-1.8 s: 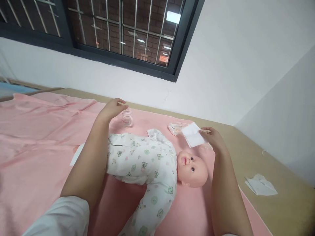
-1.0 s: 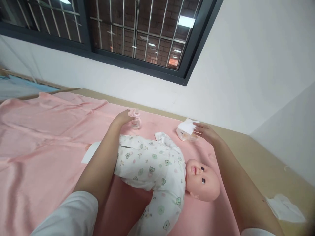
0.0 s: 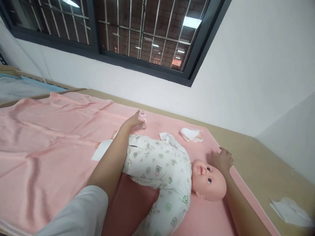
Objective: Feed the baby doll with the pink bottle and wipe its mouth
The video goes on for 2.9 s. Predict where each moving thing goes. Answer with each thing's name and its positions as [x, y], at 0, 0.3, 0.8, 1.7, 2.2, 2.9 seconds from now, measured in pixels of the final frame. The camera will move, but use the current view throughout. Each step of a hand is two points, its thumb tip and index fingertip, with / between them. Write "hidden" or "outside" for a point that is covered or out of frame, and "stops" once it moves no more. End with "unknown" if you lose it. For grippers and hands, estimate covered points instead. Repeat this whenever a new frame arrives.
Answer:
pink baby bottle: [142, 119] [142, 120] [145, 122] [141, 121] [148, 115] [191, 146]
clear bottle cap: [214, 155] [218, 158] [221, 159] [221, 160] [230, 160] hidden
left hand: [144, 123]/[141, 110] [143, 125]/[142, 114] [145, 127]/[145, 116] [144, 127]/[138, 115] [152, 118]/[148, 110] [199, 153]/[192, 140]
right hand: [213, 151]/[220, 147] [213, 158]/[223, 153] stops

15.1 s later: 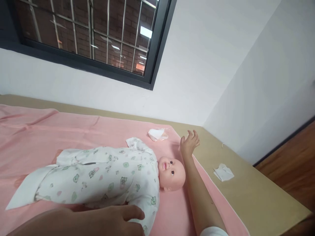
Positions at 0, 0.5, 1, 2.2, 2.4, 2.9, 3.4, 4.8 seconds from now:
pink baby bottle: hidden [186, 139] [182, 134] [153, 135] [152, 135] [152, 138] [152, 140] [150, 140]
clear bottle cap: hidden hidden hidden [168, 132] [165, 133] [165, 137] [164, 140] [164, 139]
right hand: [184, 137]/[188, 131] [184, 137]/[189, 131] [181, 131]/[186, 125] [156, 140]/[162, 121] [158, 139]/[161, 123] [157, 143]/[159, 128] [157, 145]/[156, 131] [158, 145]/[157, 132]

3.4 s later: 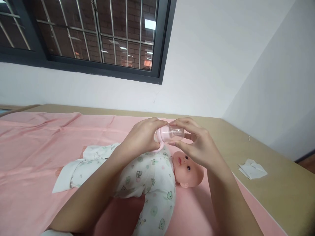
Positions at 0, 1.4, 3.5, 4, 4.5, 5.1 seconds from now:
pink baby bottle: [163, 134] [162, 135] [128, 126] [127, 128] [126, 129] [124, 130]
clear bottle cap: [176, 134] [176, 133] [192, 141] [191, 141] hidden hidden
left hand: [155, 140]/[169, 128] [153, 140]/[168, 130] [124, 130]/[120, 119] [125, 131]/[122, 122] [122, 130]/[120, 122] [120, 131]/[120, 132]
right hand: [168, 140]/[167, 125] [169, 139]/[168, 126] [190, 140]/[196, 135] [189, 141]/[196, 135] [188, 139]/[196, 134] [189, 138]/[196, 135]

